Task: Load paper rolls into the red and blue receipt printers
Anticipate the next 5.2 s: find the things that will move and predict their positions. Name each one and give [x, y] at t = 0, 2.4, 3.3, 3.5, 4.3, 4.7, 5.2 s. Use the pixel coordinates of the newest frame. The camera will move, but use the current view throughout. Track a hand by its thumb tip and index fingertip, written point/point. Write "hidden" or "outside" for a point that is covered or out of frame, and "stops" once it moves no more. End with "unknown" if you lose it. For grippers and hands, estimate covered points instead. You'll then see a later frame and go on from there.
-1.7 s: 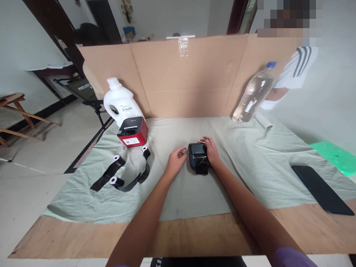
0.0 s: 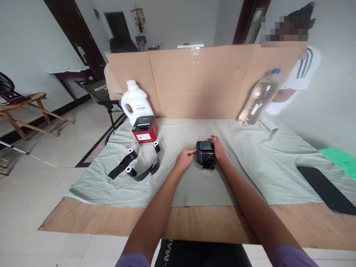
black paper roll with white end: hidden [206, 143] [186, 151] [127, 162] [114, 172] [115, 174] [117, 175]
left hand: [193, 154]/[198, 151] [205, 149]/[208, 146] [186, 154]/[188, 148] [131, 162]/[128, 156] [124, 166]/[117, 164] [123, 169]/[115, 163] [121, 172]/[116, 163]

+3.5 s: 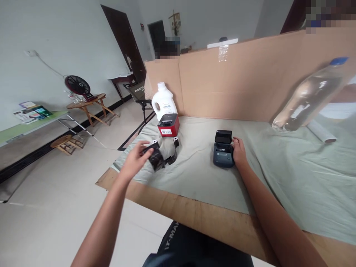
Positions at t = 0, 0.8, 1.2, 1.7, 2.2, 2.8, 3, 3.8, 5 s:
black paper roll with white end: [150, 149] [142, 156] [142, 158] [143, 159] stops
black paper roll with white end: [176, 141] [176, 141] [176, 141] [176, 141] [176, 142] [219, 144] [223, 147] [223, 151] hidden
left hand: [153, 149]/[152, 145] [149, 153]/[144, 150] [148, 156]/[143, 150] [146, 157]/[143, 150] [179, 142]/[180, 137] [220, 141]/[215, 135] [221, 159]/[214, 144] [224, 168]/[222, 160] [229, 169]/[228, 167]
right hand: [235, 140]/[232, 137] [235, 139]/[231, 138] [235, 140]/[231, 138] [235, 139]/[231, 138] [236, 140]/[232, 138] [223, 144]/[216, 140] [228, 146]/[220, 141] [227, 147]/[227, 145] [223, 149]/[225, 143]

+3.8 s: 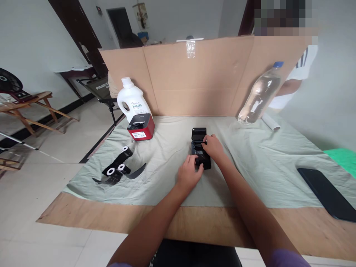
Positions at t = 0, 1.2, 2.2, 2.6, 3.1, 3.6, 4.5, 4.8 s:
dark blue receipt printer: [200, 151] [200, 152] [248, 132] [261, 138] stops
red receipt printer with black lid: [141, 128] [141, 128] [141, 128] [141, 128] [141, 128] [141, 126] [198, 149] [197, 149]
left hand: [202, 165]/[199, 157] [206, 166]/[206, 164] [241, 125]/[238, 129] [255, 130]/[248, 132] [127, 120]/[125, 118] [132, 125]/[136, 127] [185, 150]/[182, 139] [185, 152]/[183, 140]
right hand: [203, 143]/[203, 141] [200, 146]/[201, 140] [273, 122]/[251, 125] [286, 134]/[271, 133] [200, 131]/[200, 124] [135, 135]/[146, 119] [195, 163]/[206, 142] [195, 163]/[206, 142]

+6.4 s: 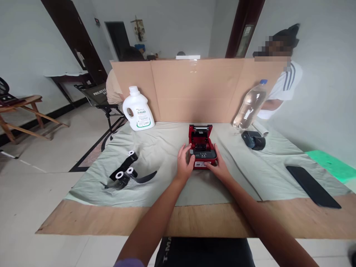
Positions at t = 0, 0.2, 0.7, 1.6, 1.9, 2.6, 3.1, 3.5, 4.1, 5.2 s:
red receipt printer with black lid: [202, 151] [201, 150] [200, 150] [198, 145] [197, 145] [197, 148] [200, 150] [203, 151] stops
white paper roll with black tail: [133, 156] [133, 156] [133, 156] [133, 156] [133, 156] [133, 155] [162, 139] [192, 141] [196, 137] [202, 148]
nearly empty black paper roll: hidden hidden [200, 145] [150, 144] [148, 149] stops
right hand: [205, 161]/[214, 143] [218, 142]/[210, 142] [201, 146]/[194, 147] [149, 149]/[147, 146] [142, 152]/[142, 144] [129, 158]/[131, 155] [162, 143]/[161, 136] [193, 143]/[191, 136] [199, 139]/[196, 136] [204, 140]/[202, 142]

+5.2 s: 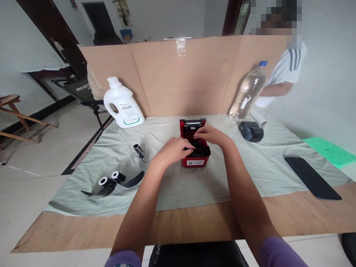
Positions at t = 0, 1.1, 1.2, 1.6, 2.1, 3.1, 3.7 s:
left hand: [192, 151]/[199, 151] [185, 140]/[185, 129] [184, 143]/[184, 130] stops
right hand: [197, 136]/[195, 138] [206, 143]/[204, 135] [206, 142]/[204, 135] [206, 143]/[203, 136] stops

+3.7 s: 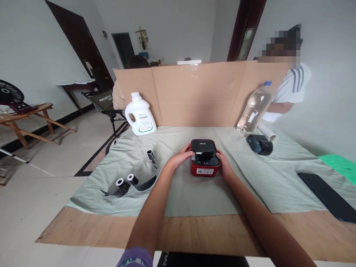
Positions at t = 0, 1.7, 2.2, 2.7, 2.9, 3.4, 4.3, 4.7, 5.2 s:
dark blue receipt printer: [259, 145] [259, 145] [259, 145] [259, 145] [255, 141] [238, 147] [204, 157] stops
red receipt printer with black lid: [205, 158] [172, 135] [145, 138] stops
right hand: [216, 151]/[212, 147] [174, 147]/[180, 129] unknown

